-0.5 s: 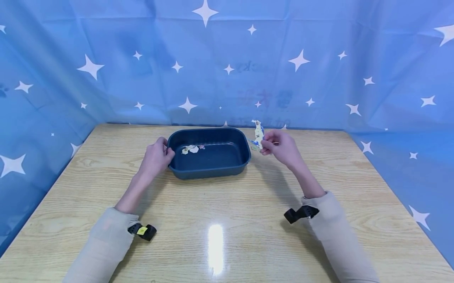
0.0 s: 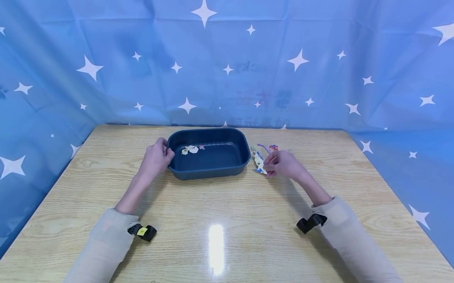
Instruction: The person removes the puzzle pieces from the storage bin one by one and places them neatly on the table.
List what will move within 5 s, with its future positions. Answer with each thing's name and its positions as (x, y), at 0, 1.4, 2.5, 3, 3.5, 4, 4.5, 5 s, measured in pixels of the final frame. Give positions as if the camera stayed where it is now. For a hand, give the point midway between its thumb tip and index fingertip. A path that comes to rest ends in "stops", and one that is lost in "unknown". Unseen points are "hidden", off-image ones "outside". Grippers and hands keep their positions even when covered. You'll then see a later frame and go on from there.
tiny lilac puzzle piece: (201, 147) (201, 147) (201, 147) (201, 149) (200, 142) (216, 144) (249, 143) (267, 160)
right hand: (271, 167) (239, 138) (206, 148) (207, 149) (206, 142) (224, 145) (256, 144) (273, 158)

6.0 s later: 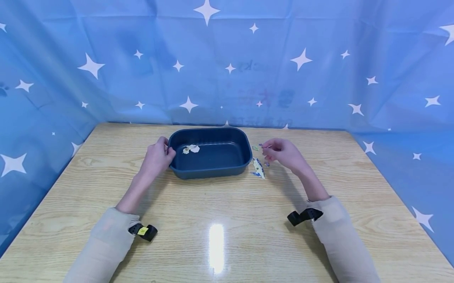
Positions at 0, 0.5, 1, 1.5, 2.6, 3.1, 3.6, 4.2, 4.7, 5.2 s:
cream puzzle piece with narrow tail: (187, 149) (187, 149) (187, 149) (187, 149) (187, 148) (194, 140) (212, 141) (258, 145) (276, 159) (276, 162)
right hand: (269, 149) (244, 138) (212, 142) (195, 144) (191, 150) (198, 139) (218, 141) (266, 144) (284, 160) (285, 163)

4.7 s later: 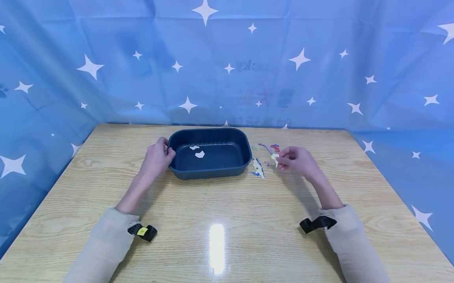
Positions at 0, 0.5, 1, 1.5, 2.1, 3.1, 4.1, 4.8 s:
rounded white puzzle piece: (200, 155) (200, 155) (200, 155) (200, 155) (200, 155) (198, 158) (201, 142) (204, 146)
right hand: (284, 159) (285, 163) (286, 158) (266, 145) (229, 144) (205, 156) (202, 144) (208, 142)

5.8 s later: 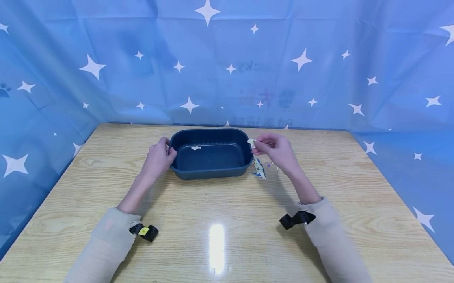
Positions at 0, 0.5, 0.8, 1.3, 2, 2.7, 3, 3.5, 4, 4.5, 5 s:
rounded white puzzle piece: (251, 142) (279, 154) (284, 162) stops
small white and purple puzzle piece: (196, 148) (196, 148) (196, 148) (196, 148) (196, 148) (196, 148) (196, 148) (195, 148) (194, 160) (193, 163) (191, 160)
right hand: (261, 143) (288, 155) (294, 162) (296, 161) (261, 144) (214, 142) (203, 142) (202, 148) (201, 156) (201, 161) (200, 161)

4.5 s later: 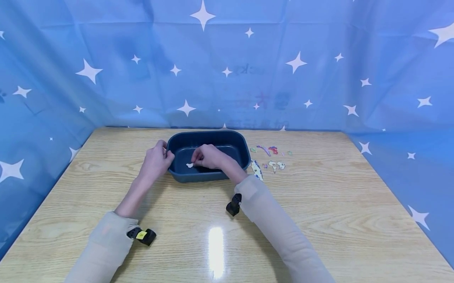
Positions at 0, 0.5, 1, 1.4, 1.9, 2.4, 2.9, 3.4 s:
small white and purple puzzle piece: (190, 165) (188, 162) (190, 152) (198, 147) (227, 142) (254, 148) (280, 157) (290, 165)
right hand: (199, 163) (197, 163) (194, 154) (202, 149) (232, 145) (259, 148) (287, 155) (297, 163)

